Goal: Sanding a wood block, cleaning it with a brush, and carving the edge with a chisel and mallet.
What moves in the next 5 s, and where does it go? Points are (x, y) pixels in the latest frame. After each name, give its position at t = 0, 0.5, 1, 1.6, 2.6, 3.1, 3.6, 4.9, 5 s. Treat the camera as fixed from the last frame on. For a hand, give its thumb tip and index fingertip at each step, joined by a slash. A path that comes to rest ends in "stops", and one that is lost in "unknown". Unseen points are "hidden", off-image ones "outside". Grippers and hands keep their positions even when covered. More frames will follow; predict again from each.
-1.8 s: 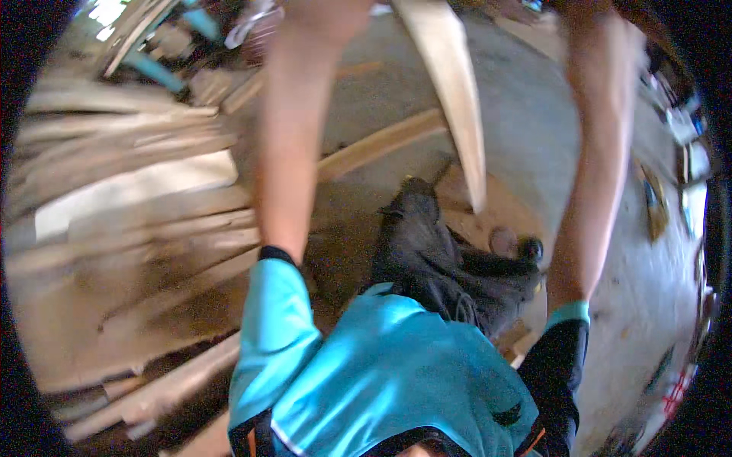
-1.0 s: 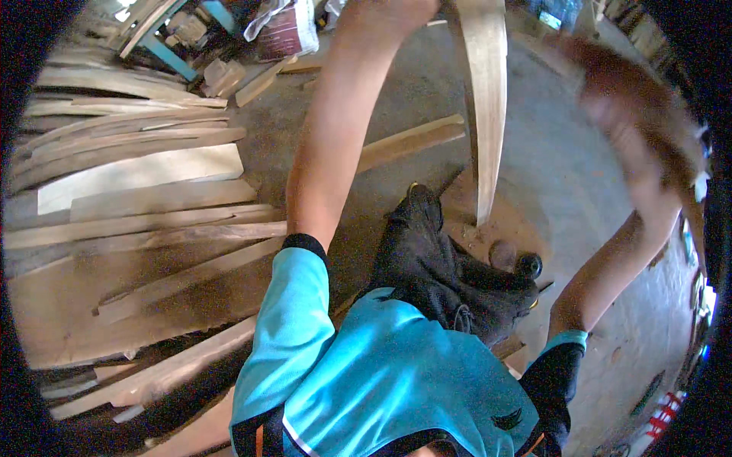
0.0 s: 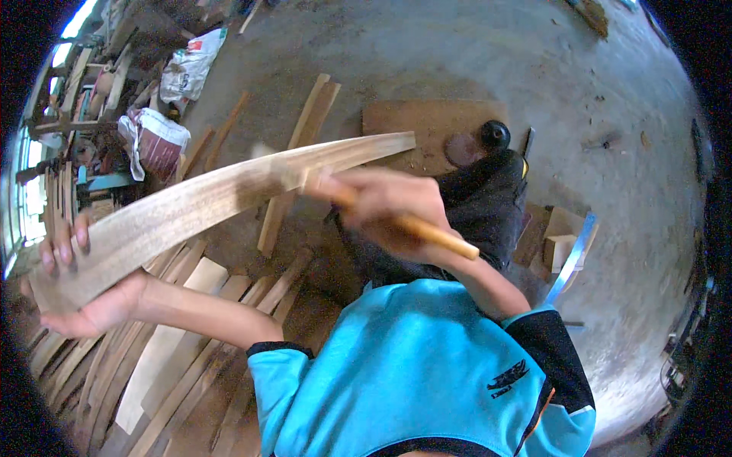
long curved pale wooden slat: (206, 200) (258, 235) (279, 214) (288, 207) (276, 213) (262, 234) (264, 233) (305, 232) (304, 238)
paintbrush with orange wooden handle: (360, 203) (401, 162) (337, 230) (423, 143) (423, 158) (428, 165) (442, 152) (442, 147) (436, 153)
left hand: (51, 339)/(43, 271) (140, 361)/(76, 346) (139, 358)/(73, 341) (135, 354)/(72, 338) (120, 377)/(83, 325) (143, 367)/(151, 303) (130, 352)/(117, 298) (171, 363)/(125, 343) (177, 377)/(138, 372)
right hand: (359, 232)/(351, 223) (408, 162)/(407, 156) (347, 248)/(343, 240) (434, 143)/(429, 135) (441, 157)/(439, 152) (443, 169)/(441, 164) (450, 148)/(450, 146) (447, 136)/(447, 134) (449, 133)/(446, 132)

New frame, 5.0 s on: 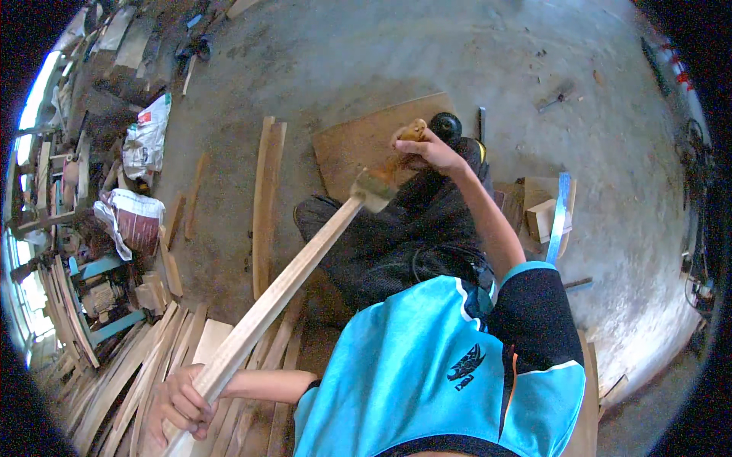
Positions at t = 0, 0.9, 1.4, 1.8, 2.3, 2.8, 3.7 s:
long curved pale wooden slat: (280, 291) (299, 247) (258, 229) (253, 274) (263, 258) (257, 271) (269, 267)
paintbrush with orange wooden handle: (390, 168) (391, 178) (331, 219) (377, 145) (245, 430) (317, 203) (321, 251)
left hand: (202, 438)/(169, 441) (169, 414)/(124, 398) (172, 372)/(158, 357) (175, 443)/(141, 419) (170, 456)/(147, 431) outside/(167, 445) (169, 420)/(161, 407)
right hand: (397, 144)/(394, 144) (409, 166)/(408, 165) (358, 203)/(353, 203) (386, 141)/(384, 139) outside/(237, 447) (322, 202)/(322, 199) (338, 226)/(335, 222)

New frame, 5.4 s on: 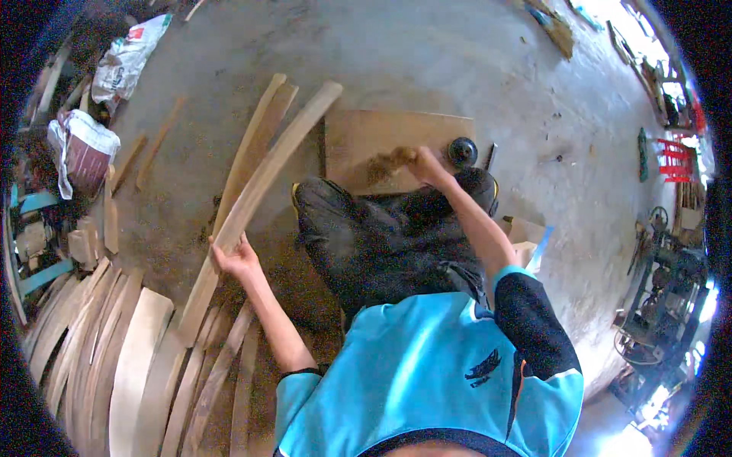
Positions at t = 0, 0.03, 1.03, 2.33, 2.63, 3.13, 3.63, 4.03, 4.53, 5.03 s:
long curved pale wooden slat: (257, 189) (255, 185) (258, 173) (250, 166) stops
paintbrush with orange wooden handle: (395, 160) (403, 148) (395, 157) (476, 164) (506, 184) (501, 166) (443, 186) (434, 190) (449, 153) (423, 178)
round pinkish-brown sanding disc: (436, 166) (436, 166) (436, 166) (436, 166) (430, 167) (460, 150) (384, 166) (347, 189) (313, 183) (300, 180)
black and yellow round sanding pad: (462, 152) (462, 152) (462, 152) (462, 152) (462, 152) (471, 157) (401, 164) (364, 187) (296, 195) (284, 193)
left hand: (213, 243)/(214, 233) (214, 242)/(216, 232) (233, 218)/(239, 213) (324, 199)/(320, 192) (423, 159)/(415, 138) (456, 160)/(456, 142) (383, 156)/(372, 155) (335, 167)/(352, 160) (304, 166)/(313, 164) (287, 170)/(295, 164)
right hand: (404, 166)/(397, 164) (407, 154)/(400, 151) (396, 164)/(394, 159) (477, 175)/(479, 168) (515, 190)/(515, 188) (510, 181)/(508, 176) (474, 191)/(470, 188) (484, 178)/(478, 175) (448, 157)/(446, 153) (427, 170)/(428, 165)

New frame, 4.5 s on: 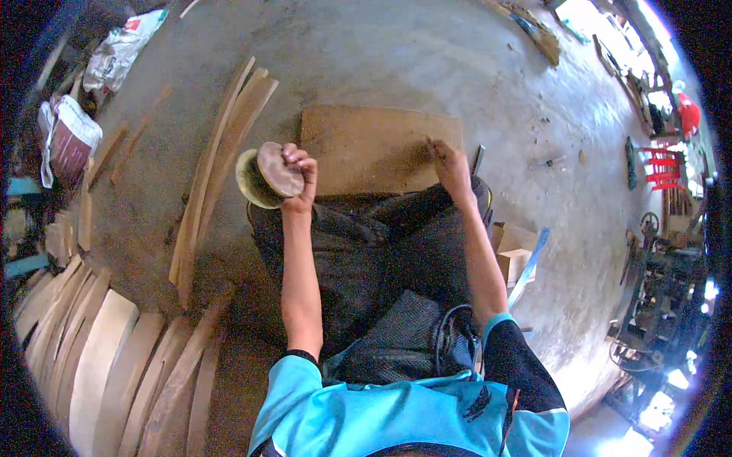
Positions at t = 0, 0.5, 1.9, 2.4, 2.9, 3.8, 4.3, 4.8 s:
paintbrush with orange wooden handle: (432, 151) (403, 177) (309, 134) (363, 93) (404, 130) (447, 112) (376, 122) (344, 170)
round pinkish-brown sanding disc: (279, 169) (265, 165) (242, 171) (251, 164) (258, 162) (265, 154) (253, 164) (253, 173)
black and yellow round sanding pad: (258, 179) (245, 177) (225, 184) (231, 178) (241, 174) (258, 172) (243, 178) (261, 169)
left hand: (274, 157)/(283, 154) (255, 160)/(264, 154) (240, 169)/(244, 161) (245, 166)/(246, 154) (245, 166)/(252, 154) (245, 164)/(254, 144) (244, 165)/(248, 146) (237, 167)/(249, 154)
right hand: (431, 154)/(430, 150) (409, 169)/(410, 165) (307, 132)/(307, 126) (359, 96)/(359, 93) (410, 125)/(408, 120) (439, 104)/(443, 108) (405, 110)/(404, 110) (359, 163)/(359, 159)

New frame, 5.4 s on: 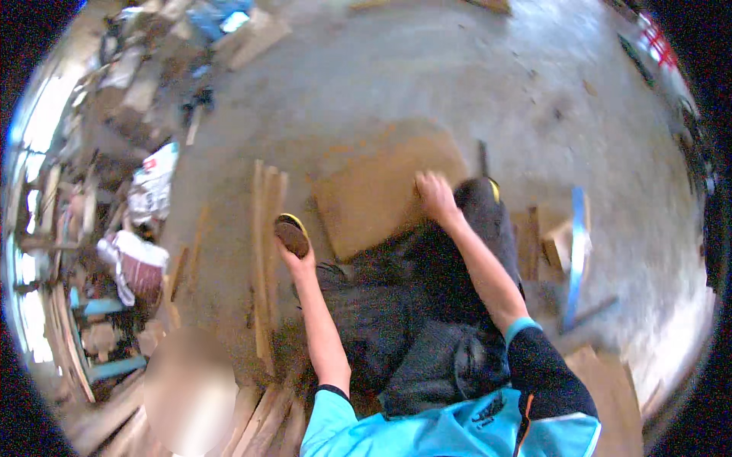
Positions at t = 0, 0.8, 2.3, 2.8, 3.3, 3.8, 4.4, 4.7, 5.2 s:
paintbrush with orange wooden handle: (422, 186) (419, 183) (516, 204) stops
rectangular dark red sandpaper: hidden (513, 236) (513, 236) (530, 236) (430, 166) (402, 199) (387, 202) (365, 210) (367, 190)
left hand: (266, 241)/(271, 232) (288, 306)/(293, 297) (271, 300)/(272, 295) (270, 275)/(267, 268) (340, 232)/(331, 242) (366, 257)/(334, 247) (378, 254)/(345, 245) (367, 259)/(338, 247) (378, 259)/(339, 243)
right hand: (414, 188)/(410, 177) (388, 186)/(391, 182) (514, 251)/(522, 226) (513, 249)/(515, 240) (435, 171)/(438, 169) (391, 214)/(387, 191) (395, 213)/(386, 197) (378, 219)/(367, 204) (384, 207)/(374, 190)

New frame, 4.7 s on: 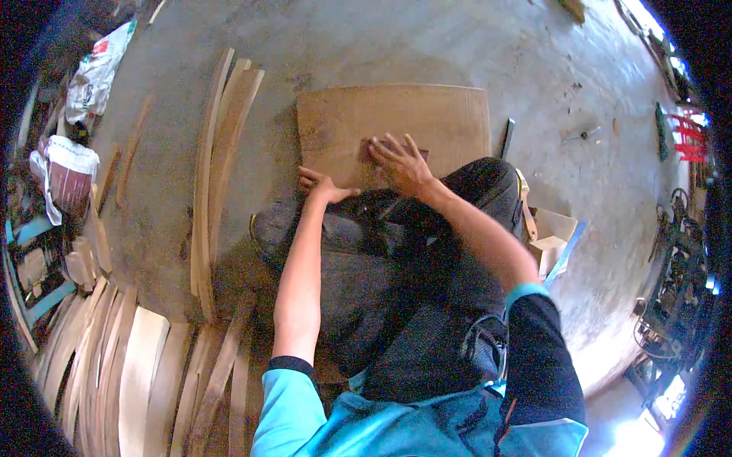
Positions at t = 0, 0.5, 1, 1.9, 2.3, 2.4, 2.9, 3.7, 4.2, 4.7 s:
rectangular dark red sandpaper: (393, 153) (403, 131) (382, 150) (398, 147) (426, 103) (418, 135) (426, 103) (450, 102) (430, 137) (426, 137)
left hand: (353, 192)/(324, 168) (367, 196)/(329, 165) (375, 195)/(334, 161) (359, 200)/(318, 168) unknown
right hand: (391, 161)/(386, 140) (402, 149)/(399, 128) (411, 166)/(400, 144) (407, 162)/(389, 145) (419, 124)/(420, 100) (407, 152)/(402, 129) (414, 121)/(427, 99) (437, 127)/(451, 105) (431, 166)/(430, 137) (420, 164)/(421, 133)

